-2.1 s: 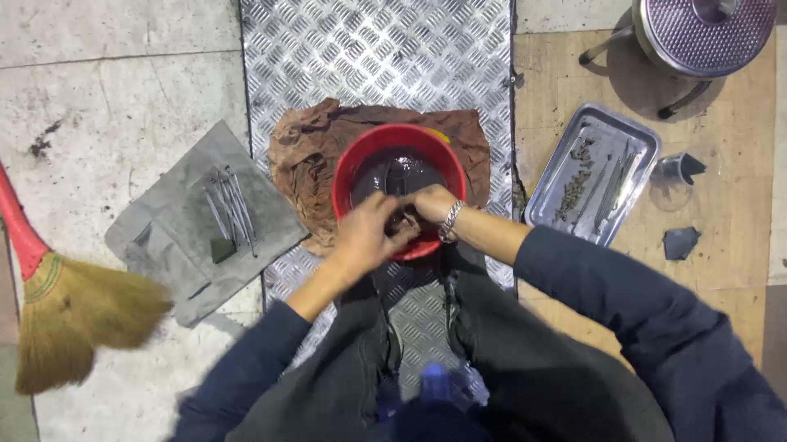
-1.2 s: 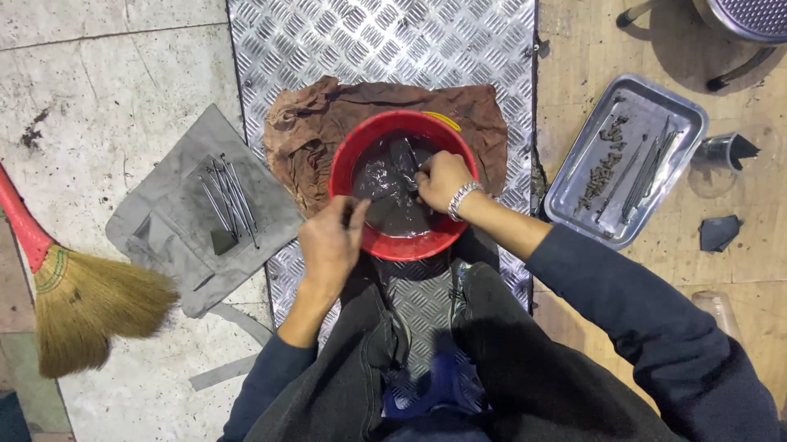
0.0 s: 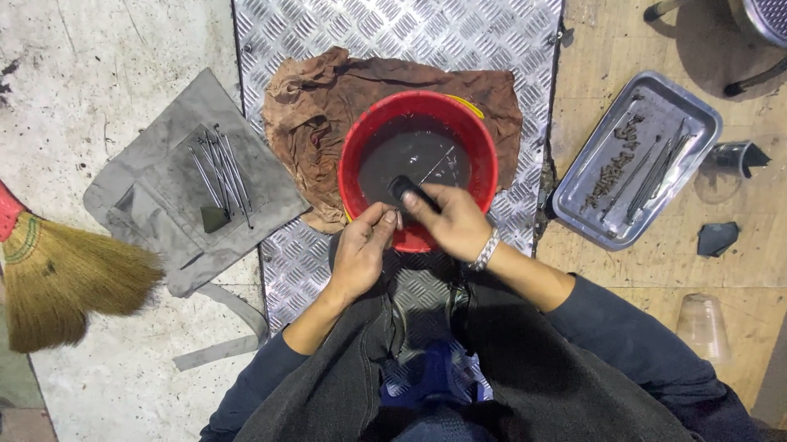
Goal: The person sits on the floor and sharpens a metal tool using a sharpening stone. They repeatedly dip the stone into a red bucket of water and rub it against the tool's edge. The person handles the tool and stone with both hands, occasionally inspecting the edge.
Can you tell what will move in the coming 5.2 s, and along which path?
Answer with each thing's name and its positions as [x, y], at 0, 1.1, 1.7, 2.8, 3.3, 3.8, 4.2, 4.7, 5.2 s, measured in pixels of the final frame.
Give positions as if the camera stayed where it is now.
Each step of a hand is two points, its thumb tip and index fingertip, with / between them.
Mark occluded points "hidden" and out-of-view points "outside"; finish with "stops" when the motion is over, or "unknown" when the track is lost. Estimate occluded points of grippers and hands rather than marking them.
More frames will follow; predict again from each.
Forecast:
thin metal rod: [428, 179] [425, 178] [404, 187] [411, 200] [422, 191] stops
small dark sharpening stone: [412, 193] [409, 193] [408, 203] [424, 202] [439, 187] [429, 201] [417, 215] [442, 185] [440, 185]
left hand: [391, 212]/[404, 229] [395, 223]/[410, 231] [366, 212]/[385, 223] [366, 221]/[380, 240] [390, 223]/[400, 231] [382, 227]/[393, 241] [386, 229]/[396, 242] [382, 229]/[391, 242] [377, 229]/[387, 246]
right hand: [408, 200]/[409, 214] [403, 192]/[414, 142] [402, 202]/[399, 189] [411, 210]/[420, 201] [434, 187]/[437, 184] [417, 204]/[425, 192] [405, 218]/[411, 208] [430, 188]/[438, 177] [425, 191]/[433, 180]

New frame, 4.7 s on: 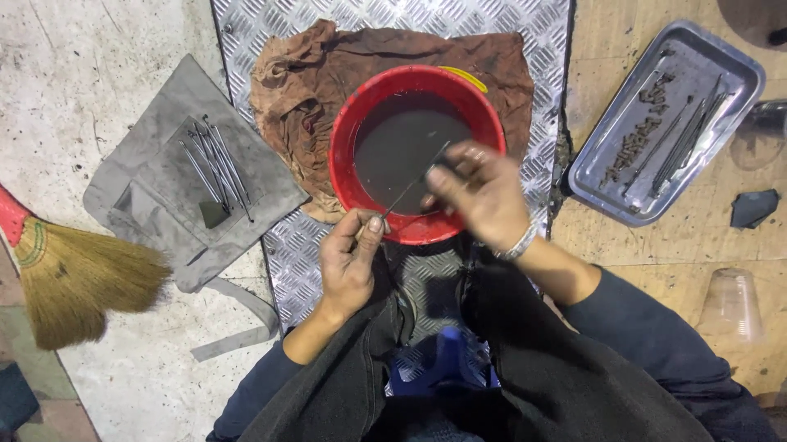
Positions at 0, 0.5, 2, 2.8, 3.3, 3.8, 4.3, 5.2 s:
thin metal rod: [417, 179] [415, 179] [419, 181] [420, 180] [417, 180] [423, 183] [413, 182] [423, 194]
small dark sharpening stone: [443, 168] [441, 168] [413, 206] [417, 200] [451, 163] [419, 199] [444, 172] [420, 206]
left hand: [380, 220]/[391, 233] [375, 220]/[387, 237] [374, 218]/[381, 235] [376, 218]/[379, 237] [379, 222]/[392, 229] [385, 220]/[391, 216] [364, 213]/[377, 224] [377, 220]/[385, 234]
right hand: [430, 172]/[438, 159] [424, 176]/[433, 162] [406, 212]/[405, 200] [408, 201]/[413, 196] [444, 162]/[444, 158] [414, 198]/[418, 200] [435, 167]/[439, 165] [419, 211]/[415, 204]

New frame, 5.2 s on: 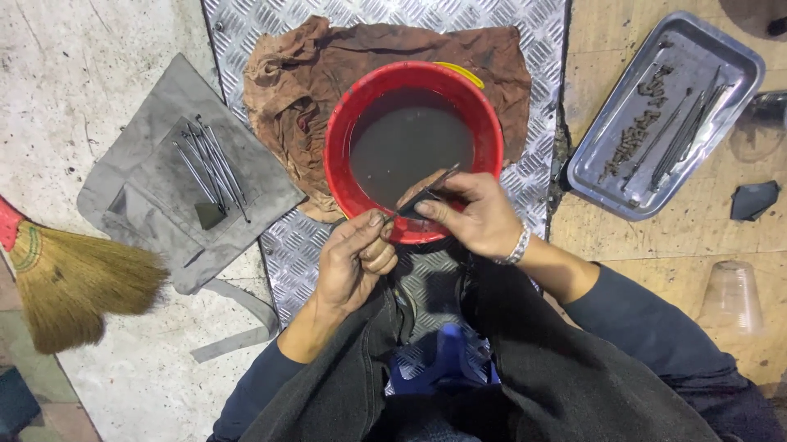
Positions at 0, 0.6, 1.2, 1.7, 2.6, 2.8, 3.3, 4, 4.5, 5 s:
small dark sharpening stone: [419, 204] [427, 199] [445, 175] [425, 196] [452, 178] [432, 201] [447, 177] [443, 176] [414, 209] [447, 166]
right hand: [419, 208]/[415, 201] [424, 210]/[423, 201] [444, 174]/[445, 171] [422, 198]/[421, 197] [449, 177]/[449, 177] [427, 201]/[426, 203] [444, 176]/[443, 179] [437, 178]/[437, 177] [412, 209]/[412, 209] [438, 167]/[440, 167]

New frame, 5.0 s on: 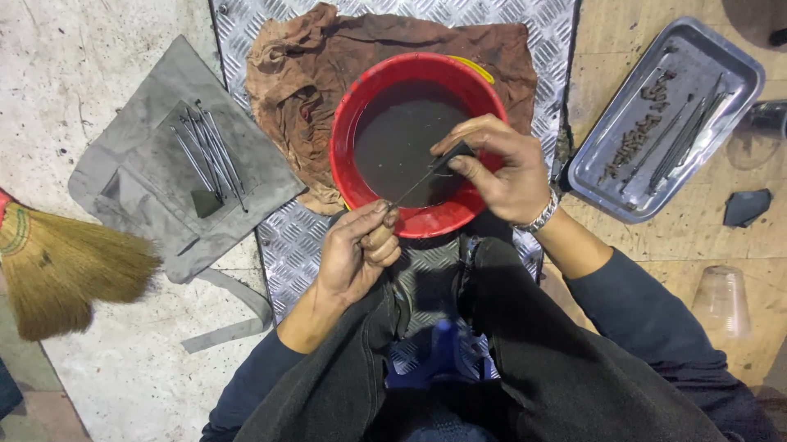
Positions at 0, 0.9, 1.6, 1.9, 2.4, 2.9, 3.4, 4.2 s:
thin metal rod: [425, 176] [429, 177] [428, 174] [423, 172] [432, 177] [421, 171] [390, 160] [394, 150]
small dark sharpening stone: [453, 158] [426, 188] [415, 192] [434, 168] [417, 197] [450, 157] [440, 130] [459, 124]
left hand: [382, 207]/[389, 218] [382, 208]/[391, 221] [380, 206]/[393, 220] [377, 206]/[391, 221] [386, 209]/[398, 218] [378, 208]/[391, 217] [366, 186]/[356, 192] [359, 194]/[361, 192]
right hand: [444, 159]/[446, 159] [420, 188]/[419, 189] [412, 191]/[412, 194] [429, 171]/[431, 173] [412, 201]/[424, 206] [445, 160]/[445, 164] [436, 142]/[446, 131] [458, 118]/[455, 118]

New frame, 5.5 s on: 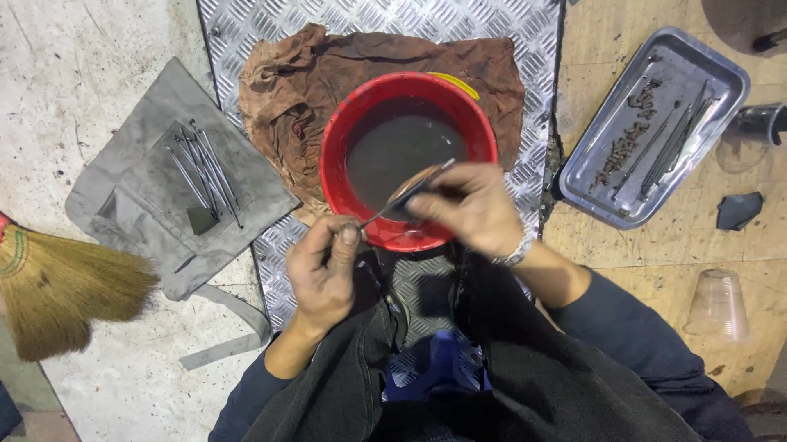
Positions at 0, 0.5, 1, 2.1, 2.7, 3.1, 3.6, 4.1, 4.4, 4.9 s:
thin metal rod: [406, 194] [409, 187] [405, 185] [421, 188] [415, 180] [413, 191] stops
small dark sharpening stone: [413, 199] [420, 189] [430, 174] [412, 204] [409, 202] [416, 202] [427, 195] [434, 188] [421, 200] [433, 187]
left hand: [354, 227]/[366, 235] [348, 217]/[368, 233] [347, 215]/[367, 231] [371, 216]/[385, 235] [378, 217]/[384, 218] [375, 226]/[377, 223] stops
right hand: [413, 206]/[420, 201] [406, 199]/[418, 197] [419, 179]/[422, 175] [404, 208]/[407, 203] [404, 203]/[408, 204] [410, 207]/[413, 206] [413, 201]/[414, 198] [426, 190]/[426, 188] [410, 205]/[412, 201] [424, 191]/[423, 189]

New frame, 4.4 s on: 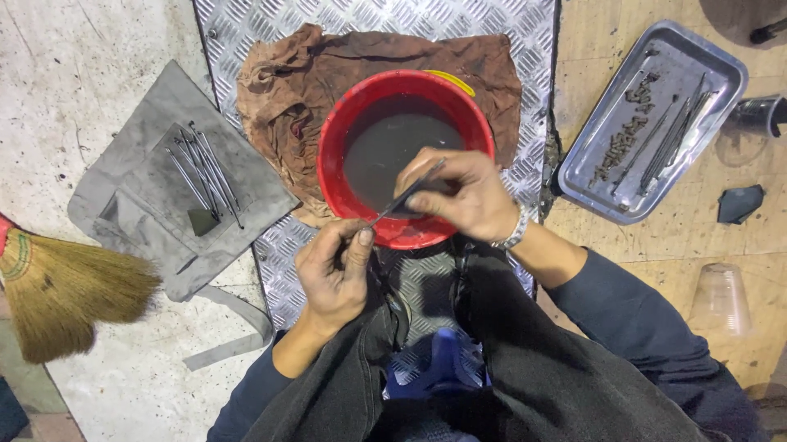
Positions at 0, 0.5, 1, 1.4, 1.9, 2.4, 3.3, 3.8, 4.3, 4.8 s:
thin metal rod: [407, 193] [408, 191] [403, 185] [403, 187] [396, 183] [403, 182] [397, 137] [395, 111] [415, 143] [408, 155]
small dark sharpening stone: [413, 199] [425, 186] [423, 175] [408, 196] [421, 173] [406, 193] [433, 138] [435, 137] [421, 157] [433, 151]
left hand: [367, 229]/[371, 228] [368, 226]/[373, 226] [367, 223]/[370, 224] [364, 220]/[365, 218] [358, 217]/[361, 218] [358, 220]/[370, 217] [386, 181]/[385, 169] [384, 146]/[389, 123] [390, 174]/[390, 158] [365, 186]/[375, 192]
right hand: [403, 204]/[405, 200] [416, 190]/[415, 189] [415, 179]/[418, 181] [397, 202]/[407, 203] [410, 175]/[418, 179] [397, 196]/[407, 197] [427, 166]/[429, 162] [425, 145]/[436, 135] [416, 159]/[432, 158] [423, 158]/[432, 146]

